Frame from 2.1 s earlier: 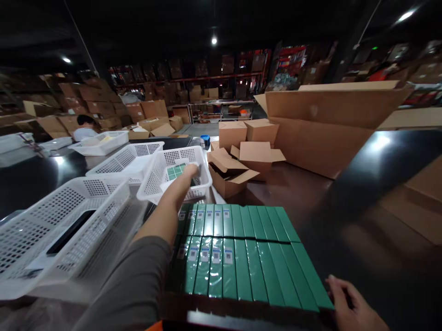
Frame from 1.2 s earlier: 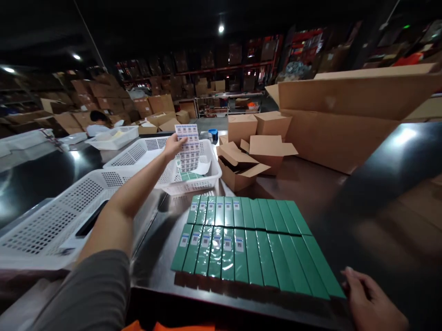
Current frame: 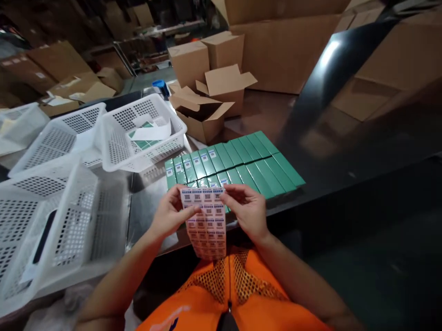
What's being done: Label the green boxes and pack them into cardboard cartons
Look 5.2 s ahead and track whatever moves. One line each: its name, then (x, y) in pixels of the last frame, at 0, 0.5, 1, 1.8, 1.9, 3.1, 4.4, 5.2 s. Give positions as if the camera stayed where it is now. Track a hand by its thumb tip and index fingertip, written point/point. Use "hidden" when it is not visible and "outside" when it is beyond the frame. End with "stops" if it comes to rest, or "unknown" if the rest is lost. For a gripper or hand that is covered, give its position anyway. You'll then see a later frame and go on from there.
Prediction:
QR code label sheet: (206, 222) (205, 221) (200, 218) (204, 226) (204, 225) (201, 221) (200, 213) (196, 208)
QR code sticker: hidden hidden hidden hidden hidden hidden (229, 137) (229, 148)
left hand: (202, 206)/(192, 199) (201, 205)/(195, 203) (197, 206)/(185, 210) (205, 209)/(192, 213) (204, 208)/(191, 213) (201, 202)/(189, 207) (196, 201)/(188, 206) (191, 192)/(190, 199)
right hand: (219, 195)/(223, 189) (217, 200)/(220, 197) (218, 201)/(222, 210) (231, 179)/(235, 162) (231, 179)/(238, 164) (222, 149)/(222, 134) (216, 141)/(221, 134) (215, 152)/(220, 141)

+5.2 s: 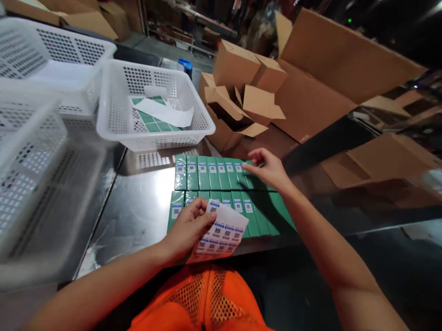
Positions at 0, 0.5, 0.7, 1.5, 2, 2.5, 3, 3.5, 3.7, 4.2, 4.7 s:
QR code label sheet: (220, 232) (216, 235) (216, 239) (222, 234) (222, 235) (216, 252) (228, 244) (236, 241) (236, 245) (232, 244) (232, 242)
QR code sticker: hidden (215, 204) (211, 219) (254, 166) stops
QR code sticker: hidden hidden hidden hidden hidden hidden hidden hidden (255, 236) (260, 204) (257, 203)
left hand: (221, 211)/(208, 215) (214, 207)/(213, 209) (214, 206)/(210, 215) (216, 204)/(209, 215) (214, 204)/(206, 213) (211, 203)/(201, 186) (225, 234)/(227, 225) (225, 229)/(225, 242) (224, 228)/(220, 245) stops
right hand: (241, 168)/(249, 159) (221, 213)/(216, 209) (221, 228)/(213, 232) (253, 166)/(262, 156) (253, 168)/(264, 158) (239, 260)/(245, 223) (247, 238)/(247, 225) (254, 233)/(251, 223) (264, 235)/(264, 237) (262, 203)/(262, 177) (255, 202)/(262, 190)

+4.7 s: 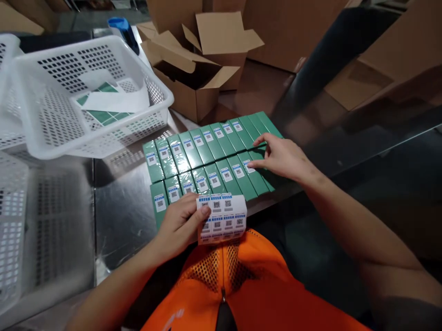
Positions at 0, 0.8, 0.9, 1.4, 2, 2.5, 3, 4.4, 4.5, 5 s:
QR code label sheet: (222, 218) (221, 220) (222, 219) (222, 218) (224, 219) (225, 221) (224, 221) (219, 234) (221, 225) (223, 218)
QR code sticker: hidden hidden hidden hidden hidden hidden hidden (264, 114) (259, 119) (258, 122)
right hand: (246, 166)/(252, 150) (264, 157)/(271, 137) (260, 159)/(268, 140) (257, 161)/(264, 141) (249, 130)/(257, 127) (247, 124)/(250, 106) (241, 127)/(251, 111) (263, 111)/(268, 99) (258, 119)/(263, 103) (257, 122)/(258, 107)

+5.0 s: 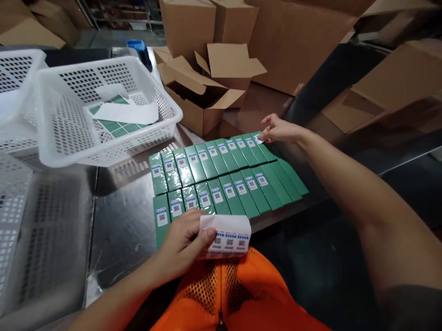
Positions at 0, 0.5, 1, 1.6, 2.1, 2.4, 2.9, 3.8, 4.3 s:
QR code label sheet: (225, 236) (223, 241) (230, 251) (228, 248) (231, 254) (252, 259) (256, 246) (243, 234) (243, 237)
left hand: (213, 227)/(215, 239) (212, 224)/(212, 242) (212, 220)/(205, 197) (207, 217)/(211, 236) (219, 219)/(209, 229) (243, 214)/(229, 219) (248, 217)/(227, 222) (232, 214)/(222, 223) (232, 213)/(222, 224)
right hand: (258, 139)/(260, 125) (252, 138)/(265, 129) (235, 213)/(230, 207) (235, 211)/(228, 209) (240, 238)/(237, 221) (264, 222)/(252, 210) (273, 218)/(262, 203) (272, 177)/(272, 156) (258, 190)/(258, 178)

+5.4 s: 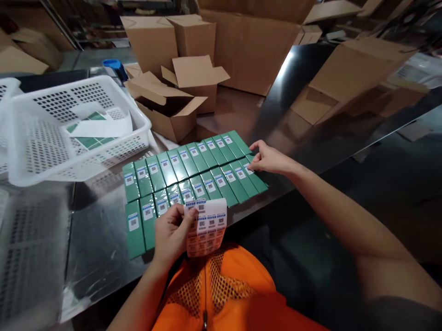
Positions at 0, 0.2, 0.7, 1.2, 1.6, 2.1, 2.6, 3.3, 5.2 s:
QR code label sheet: (206, 227) (209, 227) (207, 231) (206, 239) (206, 240) (210, 240) (214, 221) (214, 222) (98, 121)
batch of green boxes: (191, 179) (191, 179) (191, 179) (191, 179) (191, 179) (191, 179) (191, 179) (191, 179) (209, 176)
QR code sticker: hidden hidden (198, 209) (262, 149) (257, 163) (257, 163) (256, 164) (256, 164) hidden
QR code sticker: hidden hidden hidden hidden hidden hidden (200, 181) (238, 135) (240, 136)
left hand: (194, 209)/(190, 220) (194, 209)/(190, 221) (192, 208)/(187, 224) (192, 208)/(183, 225) (194, 209)/(183, 226) (192, 210)/(183, 229) (203, 221)/(191, 231) (202, 218)/(191, 232) (125, 233)/(115, 207)
right hand: (248, 168)/(249, 152) (249, 167)/(254, 148) (203, 204)/(202, 205) (260, 149)/(262, 139) (256, 162)/(258, 148) (256, 164)/(263, 147) (198, 176)/(203, 176) (235, 137)/(235, 122) (253, 142)/(243, 137)

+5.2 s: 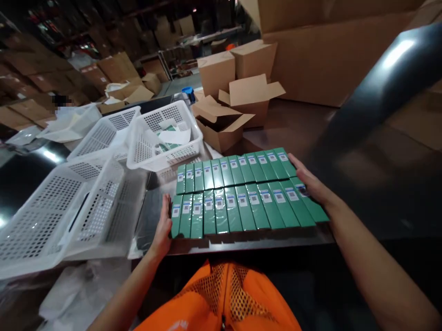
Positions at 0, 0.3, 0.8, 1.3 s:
batch of green boxes: (238, 191) (239, 192) (246, 190) (249, 189)
left hand: (167, 218)/(165, 198) (172, 205)/(173, 194) (196, 249)/(185, 195) (219, 244)/(216, 204)

